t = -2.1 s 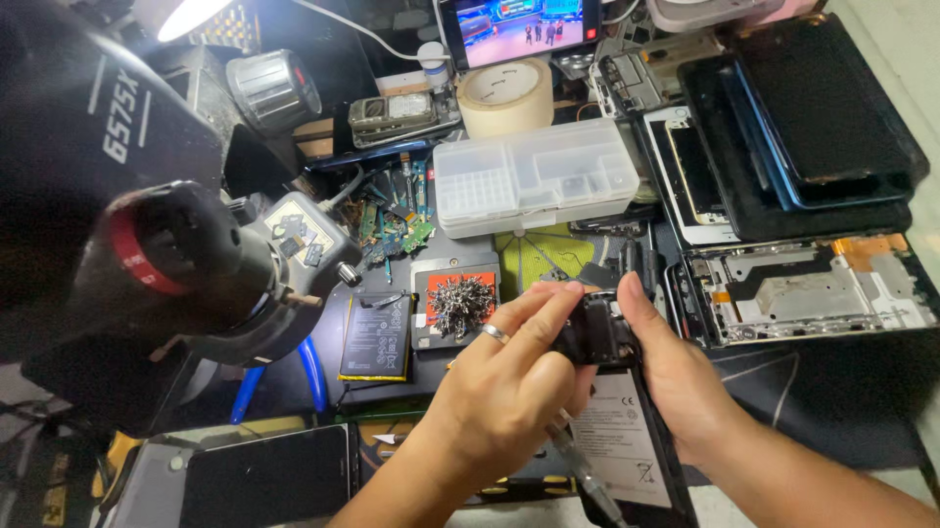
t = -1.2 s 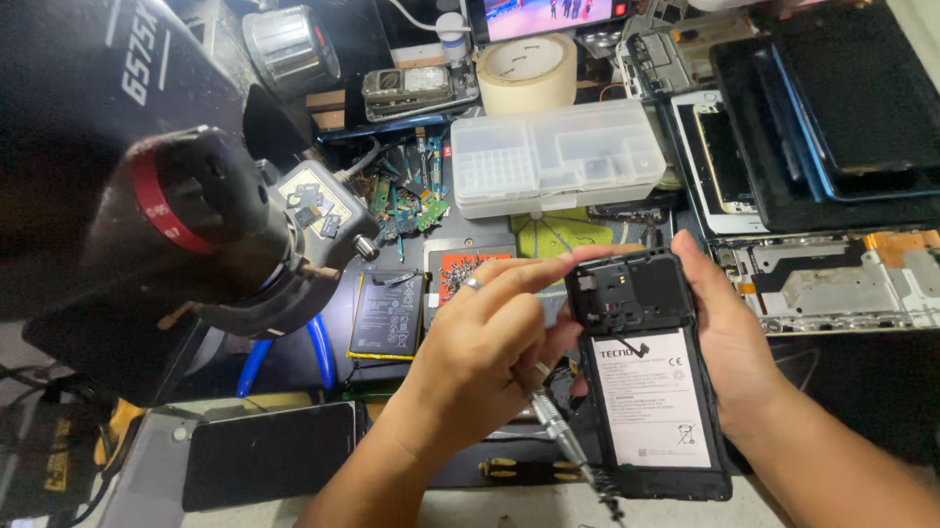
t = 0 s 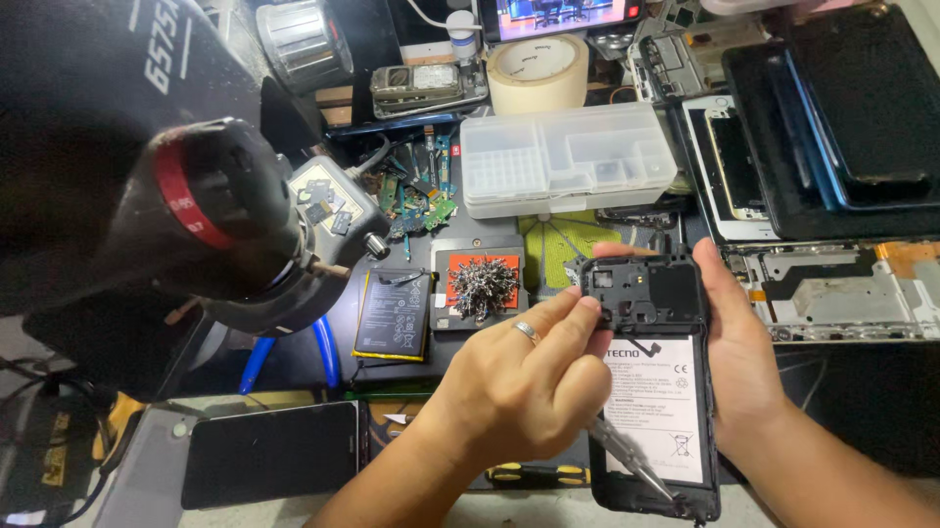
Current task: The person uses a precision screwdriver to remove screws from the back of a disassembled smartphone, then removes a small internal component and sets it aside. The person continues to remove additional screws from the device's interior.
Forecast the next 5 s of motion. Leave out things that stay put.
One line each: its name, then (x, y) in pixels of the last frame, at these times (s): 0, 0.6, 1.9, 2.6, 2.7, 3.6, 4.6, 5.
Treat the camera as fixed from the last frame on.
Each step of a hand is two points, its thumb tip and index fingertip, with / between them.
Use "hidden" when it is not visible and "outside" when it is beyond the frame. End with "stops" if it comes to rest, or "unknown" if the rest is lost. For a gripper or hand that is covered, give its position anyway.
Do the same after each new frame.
opened Tecno smartphone: (648, 384) (643, 383) (630, 323) (621, 317) stops
silver precision screwdriver: (620, 446) (619, 439) (499, 198) (493, 212) (489, 211) (489, 223) stops
black plastic motherboard cover: (643, 293) (642, 294) (619, 261) (610, 260) stops
left hand: (602, 343)/(567, 365) (602, 356)/(579, 366) (490, 227)/(479, 201) (478, 236)/(475, 209) (476, 233)/(473, 208) (477, 254)/(477, 227) (484, 237)/(479, 215) (488, 240)/(482, 214)
right hand: (711, 244)/(607, 258) (706, 248)/(604, 262) (658, 216)/(571, 239) (647, 211)/(563, 243) stops

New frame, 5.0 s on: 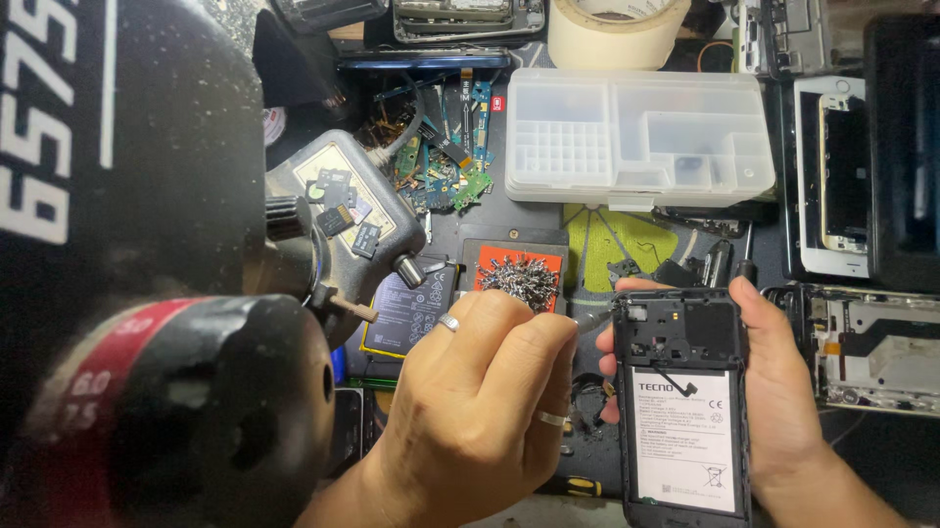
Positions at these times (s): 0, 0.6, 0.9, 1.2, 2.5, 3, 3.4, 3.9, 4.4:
opened Tecno smartphone: (681, 408) (674, 416) (685, 435) (699, 468) (711, 496) (700, 472) (705, 448) (720, 467) (732, 492)
silver precision screwdriver: (582, 329) (596, 339) (591, 354) (621, 398) (654, 451) (660, 456) (650, 451) (658, 431) (675, 439)
black plastic motherboard cover: (680, 329) (680, 342) (690, 359) (705, 386) (720, 407) (710, 394) (715, 371) (729, 381) (742, 396)
left hand: (564, 345)/(569, 326) (571, 382)/(589, 335) (574, 419)/(609, 371) (607, 423)/(607, 396) (627, 470)/(648, 451) (631, 468)/(639, 455) (606, 492)/(671, 492) (613, 428)/(625, 427) (624, 449)/(630, 442)
right hand: (743, 281)/(622, 289) (760, 307)/(636, 292) (777, 325)/(645, 308) (805, 361)/(663, 323) (791, 387)/(670, 345) (765, 369)/(664, 335) (768, 354)/(672, 321) (795, 369)/(687, 322) (827, 356)/(688, 341)

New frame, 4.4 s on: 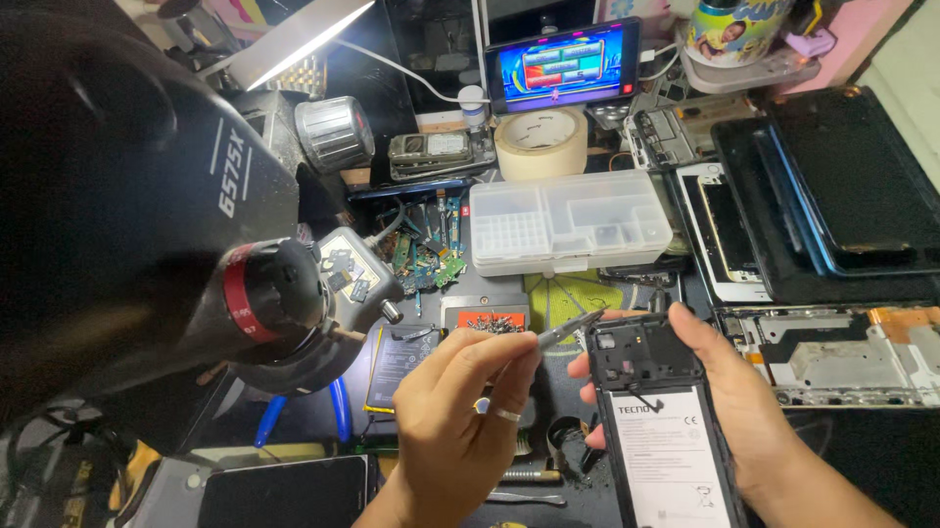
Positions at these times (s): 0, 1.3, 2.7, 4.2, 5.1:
opened Tecno smartphone: (662, 433) (672, 427) (661, 412) (651, 420) (661, 413)
black plastic motherboard cover: (645, 352) (658, 348) (662, 338) (647, 348) (669, 335)
right hand: (681, 304)/(600, 324) (733, 292)/(610, 310) (747, 290)/(614, 298) (720, 303)/(605, 303) (724, 303)/(621, 295)

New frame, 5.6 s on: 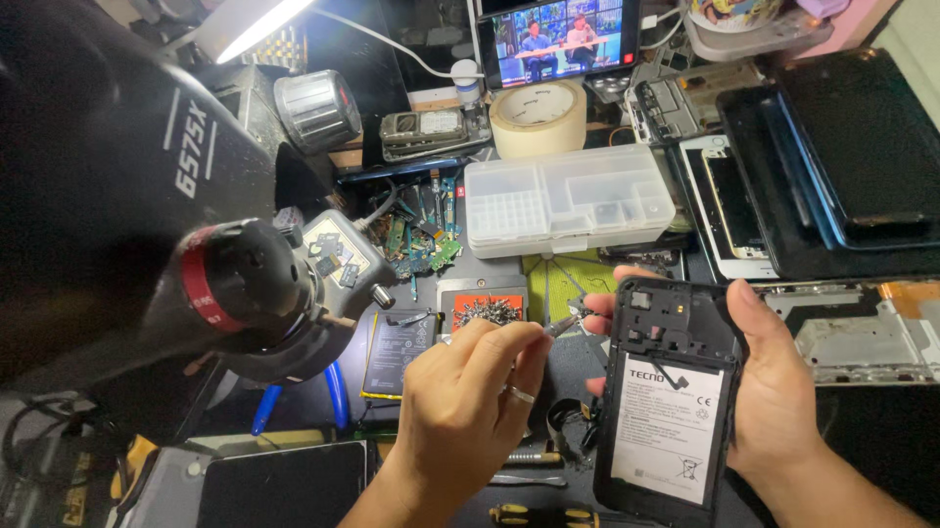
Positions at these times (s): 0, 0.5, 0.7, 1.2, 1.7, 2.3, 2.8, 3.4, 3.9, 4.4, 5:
opened Tecno smartphone: (667, 399) (664, 416) (656, 425) (650, 440) (666, 438) (868, 339) (837, 338) (778, 381) (780, 359) (834, 329) (848, 333)
silver precision screwdriver: (557, 329) (550, 314) (551, 337) (632, 398) (597, 361) (522, 308) (530, 317) (400, 500) outside outside outside
black plastic motherboard cover: (677, 320) (650, 332) (632, 344) (628, 344) (625, 325) (553, 311) (536, 298) (405, 375) (521, 440) (724, 498) (738, 503)
left hand: (540, 346)/(534, 332) (501, 341)/(521, 294) (578, 399)/(545, 331) (612, 405)/(591, 367) (614, 375)/(578, 351) (523, 319)/(523, 315) (499, 340)/(505, 333) (379, 441)/(367, 451) (476, 483)/(473, 483) outside outside
right hand: (746, 278)/(624, 276) (728, 274)/(603, 289) (696, 278)/(578, 306) (667, 304)/(586, 314) (673, 308)/(609, 314) outside/(892, 215) (936, 246)/(835, 192) (760, 240)/(704, 249) (805, 254)/(757, 243) outside/(870, 244) outside/(889, 230)

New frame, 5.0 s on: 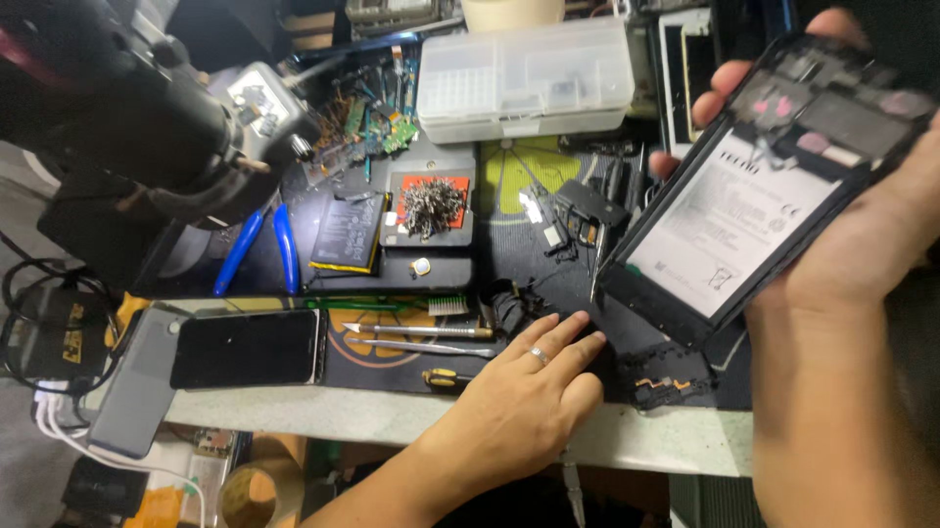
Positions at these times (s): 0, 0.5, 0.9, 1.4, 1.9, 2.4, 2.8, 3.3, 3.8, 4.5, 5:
opened Tecno smartphone: (761, 191) (679, 224) (647, 239) (623, 199) (579, 201) (542, 250) (520, 248) (515, 264) (570, 184) (577, 163) (573, 172)
silver precision screwdriver: (571, 481) (483, 337) (452, 258) (456, 274) (427, 258) (450, 280) (420, 247) (384, 234) (479, 272) (468, 211) (452, 179)
left hand: (578, 405)/(573, 389) (527, 257)/(525, 239) (536, 264)/(503, 285) (532, 258)/(475, 268) (472, 212)/(453, 250) (487, 217)/(433, 240) (485, 217)/(426, 243) (480, 225)/(415, 250) (501, 283)/(429, 261) (463, 237)/(422, 226) (439, 201)/(419, 181)
right hand: outside/(818, 64) (851, 85)/(713, 55) (803, 111)/(678, 88) (790, 112)/(576, 121) (688, 146)/(526, 191) (623, 192)/(507, 232) (607, 200)/(485, 244) (593, 218)/(477, 267) (642, 128)/(520, 155) (647, 131)/(551, 134) (647, 135)/(535, 166)

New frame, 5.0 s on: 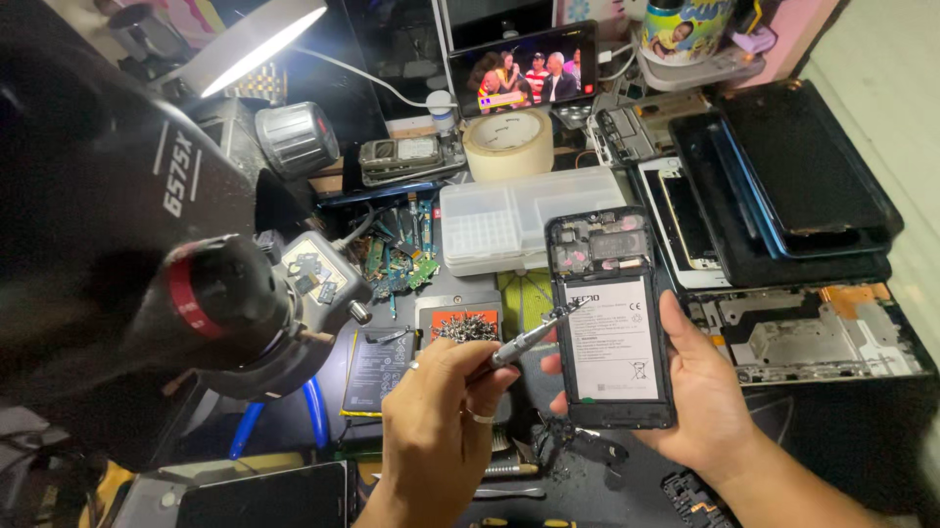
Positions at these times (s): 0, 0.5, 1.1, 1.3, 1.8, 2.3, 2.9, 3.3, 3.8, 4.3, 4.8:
opened Tecno smartphone: (609, 320) (606, 321) (610, 318) (609, 318) (608, 331) (609, 341) (689, 291) (752, 264) (808, 252) (771, 267) (712, 279)
silver precision screwdriver: (519, 346) (552, 368) (552, 371) (553, 374) outside outside outside (580, 364) (608, 293) (559, 309) (546, 305)
yellow and black screwdriver: (526, 524) (526, 524) (526, 524) (526, 524) (526, 524) (516, 526) (539, 501) (584, 522) stops
left hand: (507, 366)/(488, 350) (524, 384)/(512, 362) (528, 384)/(520, 360) (525, 384)/(519, 358) outside/(482, 527) outside outside (550, 411)/(553, 384) (604, 324)/(585, 304) (555, 361)/(549, 349) (541, 361)/(538, 348)
right hand: (675, 289)/(571, 313) (670, 292)/(574, 299) (685, 284)/(579, 290) (687, 283)/(580, 287) (674, 325)/(573, 300) (679, 327)/(571, 301) (814, 309)/(653, 271) (902, 287)/(719, 252) outside/(770, 240) (916, 263)/(731, 233) (832, 265)/(670, 233)

